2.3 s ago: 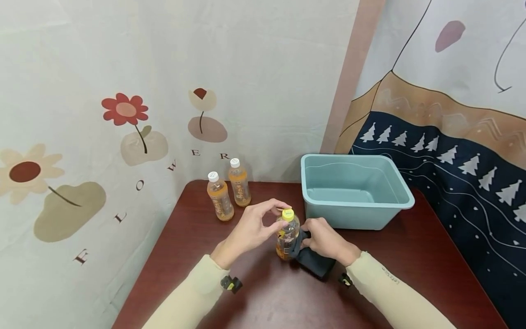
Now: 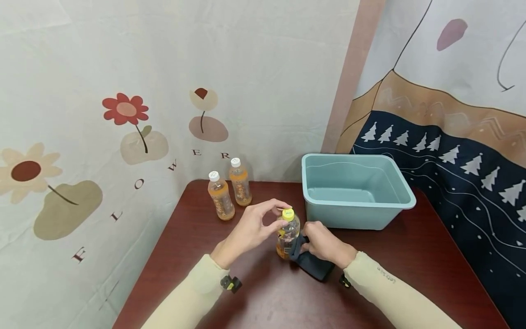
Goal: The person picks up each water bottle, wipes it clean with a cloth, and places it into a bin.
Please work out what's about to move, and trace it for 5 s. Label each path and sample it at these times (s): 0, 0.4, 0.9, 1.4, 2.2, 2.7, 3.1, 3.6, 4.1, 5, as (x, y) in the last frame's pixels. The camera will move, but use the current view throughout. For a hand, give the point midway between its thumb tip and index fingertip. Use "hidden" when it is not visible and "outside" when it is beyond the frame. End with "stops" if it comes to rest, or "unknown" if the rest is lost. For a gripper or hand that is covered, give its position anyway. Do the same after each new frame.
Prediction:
dark gray cloth: (311, 261) (311, 262) (312, 259) (313, 244) (313, 242) (314, 241) (319, 242) (317, 240) (305, 244) (310, 262)
right hand: (298, 249) (297, 250) (290, 244) (294, 226) (292, 222) (296, 222) (303, 224) (300, 218) (286, 223) (291, 247)

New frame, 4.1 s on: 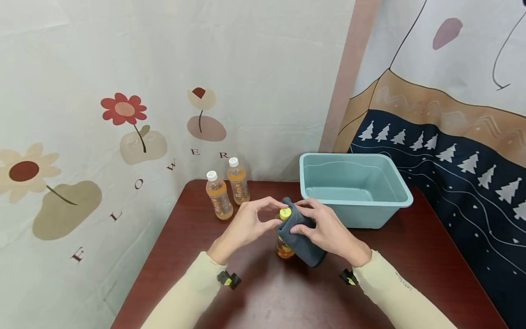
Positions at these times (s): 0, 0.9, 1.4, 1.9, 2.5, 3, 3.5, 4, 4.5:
dark gray cloth: (302, 242) (307, 260) (308, 264) (310, 251) (308, 240) (305, 243) (309, 260) (309, 262) (313, 250)
right hand: (283, 222) (289, 245) (289, 248) (290, 231) (286, 224) (288, 225) (290, 248) (289, 249) (291, 233)

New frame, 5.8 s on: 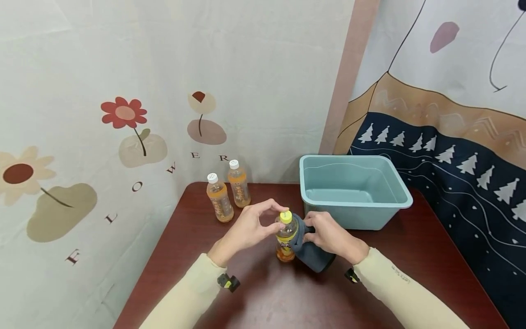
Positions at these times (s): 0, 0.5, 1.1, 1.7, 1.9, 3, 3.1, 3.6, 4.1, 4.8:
yellow-capped drink bottle: (285, 238) (286, 238) (286, 238) (286, 239) (285, 238) (285, 239) (286, 238) (284, 227) (279, 192) (310, 149)
dark gray cloth: (311, 251) (309, 266) (310, 262) (312, 249) (312, 246) (313, 241) (317, 242) (334, 245) (338, 250) (340, 253)
left hand: (280, 220) (280, 221) (280, 221) (280, 221) (280, 221) (278, 220) (278, 220) (273, 205) (267, 161) (298, 114)
right hand: (292, 238) (291, 252) (289, 249) (292, 232) (292, 229) (297, 223) (301, 224) (320, 229) (323, 234) (324, 237)

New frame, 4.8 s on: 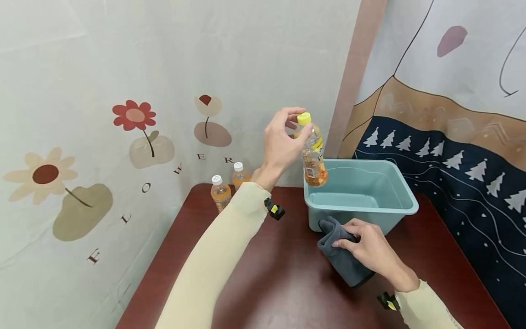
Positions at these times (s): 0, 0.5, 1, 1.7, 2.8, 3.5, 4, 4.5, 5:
yellow-capped drink bottle: (312, 152) (325, 160) (320, 176) (319, 181) stops
dark gray cloth: (342, 258) (347, 260) (349, 260) (352, 261) (348, 264) (349, 265) (349, 266) (345, 265) (338, 262)
white-capped drink bottle: (221, 196) (221, 196) (221, 196) (221, 196) (221, 196) (224, 202) (226, 202) (240, 213) (260, 226)
left hand: (301, 117) (321, 131) (320, 154) (318, 161) (261, 155) (211, 178) (214, 180) (230, 192) (256, 204)
right hand: (327, 241) (331, 242) (333, 243) (336, 244) (333, 247) (333, 250) (333, 250) (329, 250) (322, 248)

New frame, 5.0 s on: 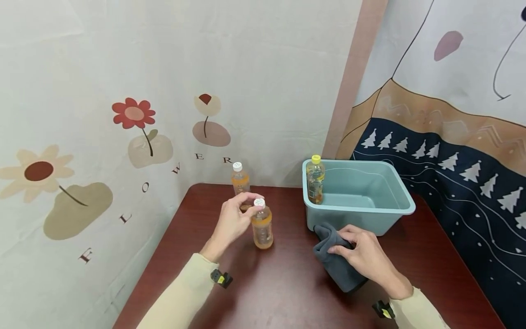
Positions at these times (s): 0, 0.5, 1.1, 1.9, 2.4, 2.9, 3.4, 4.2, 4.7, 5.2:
dark gray cloth: (337, 261) (315, 250) (308, 250) (315, 258) (315, 275) (315, 271) (313, 250) (315, 258) (314, 276) (315, 273)
white-capped drink bottle: (261, 225) (283, 238) (289, 250) (291, 244) (292, 243) (292, 243) (291, 248) (293, 245) stops
left hand: (255, 203) (281, 217) (290, 223) (291, 225) (292, 226) (289, 225) (287, 228) stops
right hand: (321, 247) (303, 235) (294, 233) (299, 244) (305, 262) (299, 253) (295, 233) (298, 242) (305, 263) (297, 255)

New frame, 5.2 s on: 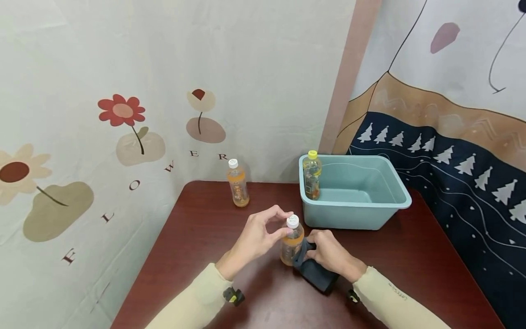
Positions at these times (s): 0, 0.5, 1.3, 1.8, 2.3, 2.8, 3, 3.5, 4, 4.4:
dark gray cloth: (313, 270) (313, 253) (309, 246) (310, 260) (310, 269) (311, 269) (312, 264) (311, 247) (310, 246) (316, 245)
right hand: (295, 252) (294, 235) (291, 231) (294, 244) (297, 257) (296, 253) (293, 244) (292, 229) (291, 228) (299, 225)

